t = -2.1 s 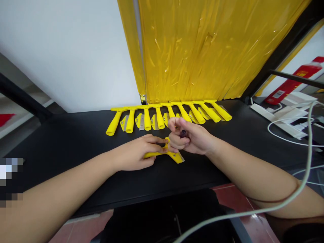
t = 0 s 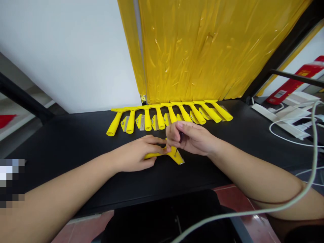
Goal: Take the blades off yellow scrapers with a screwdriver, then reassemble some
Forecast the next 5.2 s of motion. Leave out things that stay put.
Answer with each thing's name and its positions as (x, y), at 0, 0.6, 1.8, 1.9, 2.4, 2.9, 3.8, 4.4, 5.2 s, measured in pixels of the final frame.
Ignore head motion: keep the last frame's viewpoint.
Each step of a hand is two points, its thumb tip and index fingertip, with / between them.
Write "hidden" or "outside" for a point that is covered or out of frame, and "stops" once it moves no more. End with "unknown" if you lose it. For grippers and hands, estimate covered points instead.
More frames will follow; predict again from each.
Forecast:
small screwdriver: (177, 148) (180, 141) (177, 149) (178, 148) (178, 121) (180, 127) (179, 125) (177, 127) (177, 134)
yellow scraper handle: (161, 153) (161, 153) (160, 153) (161, 153) (157, 140) (160, 142) (150, 136) (150, 136) (152, 138)
left hand: (151, 157)/(171, 155) (151, 157)/(170, 156) (152, 158)/(169, 155) (153, 157)/(169, 154) (151, 147)/(164, 141) (152, 149)/(168, 145) (144, 142)/(155, 137) (144, 141)/(153, 137) (148, 142)/(158, 138)
right hand: (177, 123)/(178, 139) (177, 125)/(172, 145) (178, 118)/(182, 133) (180, 112)/(183, 129) (176, 117)/(179, 118) (168, 137)/(168, 129) (173, 131)/(172, 131) (170, 133)/(168, 133) (168, 140)/(167, 140)

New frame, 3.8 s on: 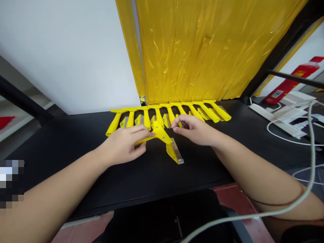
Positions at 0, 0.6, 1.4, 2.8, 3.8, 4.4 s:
small screwdriver: (178, 126) (176, 128) (176, 134) hidden hidden hidden
yellow scraper handle: (149, 136) (150, 136) (151, 138) (189, 122) (185, 124) (185, 124)
blade with yellow clamp plate: (175, 152) (175, 152) (175, 152) (177, 151) (108, 156) (104, 128)
left hand: (144, 142)/(155, 138) (144, 141)/(153, 138) (147, 143)/(157, 139) (173, 157)/(180, 152) (109, 165)/(118, 158) (106, 134)/(108, 131)
right hand: (172, 132)/(171, 132) (169, 133)/(168, 133) (167, 140)/(166, 140) (185, 110)/(189, 113) (181, 115)/(185, 116) (182, 115)/(185, 117)

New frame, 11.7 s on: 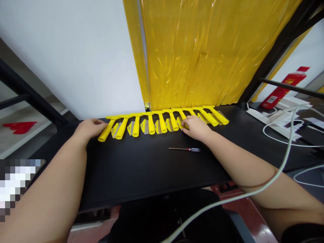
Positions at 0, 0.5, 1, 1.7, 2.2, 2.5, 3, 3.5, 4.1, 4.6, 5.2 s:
yellow scraper handle: (218, 115) (217, 115) (217, 115) (217, 108) (169, 117) (159, 130) (142, 140) (143, 139) (142, 140) (143, 147) (143, 148)
yellow clamp plate: hidden hidden hidden (220, 115) (220, 115) (220, 115) (220, 115) (220, 114) (226, 118) (218, 135) (179, 143)
metal scraper blade: hidden hidden hidden hidden (225, 116) (225, 116) (225, 116) (224, 117) (228, 119) (220, 133) (177, 141)
right hand: (182, 129)/(182, 128) (219, 108)/(219, 108) (215, 113)/(217, 113) (216, 111)/(220, 109) (176, 126)/(179, 120) (164, 141)/(166, 133) (220, 104)/(219, 104) (219, 114)/(220, 113) (226, 119)/(228, 120) (222, 137)/(223, 139) (182, 146)/(182, 146)

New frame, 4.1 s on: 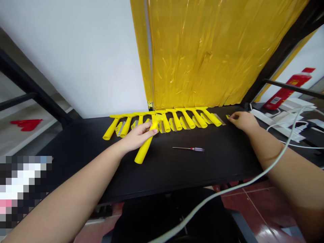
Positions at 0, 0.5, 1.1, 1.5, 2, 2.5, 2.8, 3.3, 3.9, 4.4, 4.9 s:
yellow scraper handle: (148, 139) (148, 145) stops
yellow clamp plate: (229, 118) (222, 135) (183, 143) (183, 144) (183, 144) (183, 144) (181, 144) (179, 141) (179, 140) (180, 140) (182, 141)
metal scraper blade: (231, 119) (224, 133) (181, 140) (182, 140) (182, 140) (182, 140) (180, 141) (178, 139) (177, 136) (179, 136) (181, 134)
left hand: (158, 131)/(149, 135) (158, 146)/(147, 142) (157, 150)/(147, 146) stops
right hand: (229, 119)/(231, 120) (225, 138)/(226, 139) (185, 145)/(185, 145) (179, 125)/(182, 127) (242, 51)/(217, 66) (183, 129)/(189, 132) (185, 143)/(180, 143) (187, 141)/(182, 142) (186, 142)/(183, 140) (188, 139)/(183, 138) (188, 137)/(184, 138)

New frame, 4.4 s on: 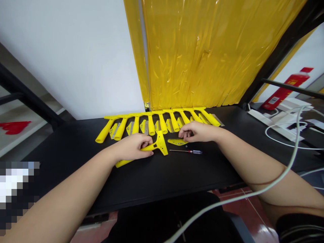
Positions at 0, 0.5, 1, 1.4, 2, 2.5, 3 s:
right hand: (186, 141)/(180, 140) (186, 139)/(182, 140) (181, 148)/(179, 144) (185, 147)/(180, 145) (187, 141)/(181, 141) (188, 137)/(182, 136) (184, 135)/(181, 135)

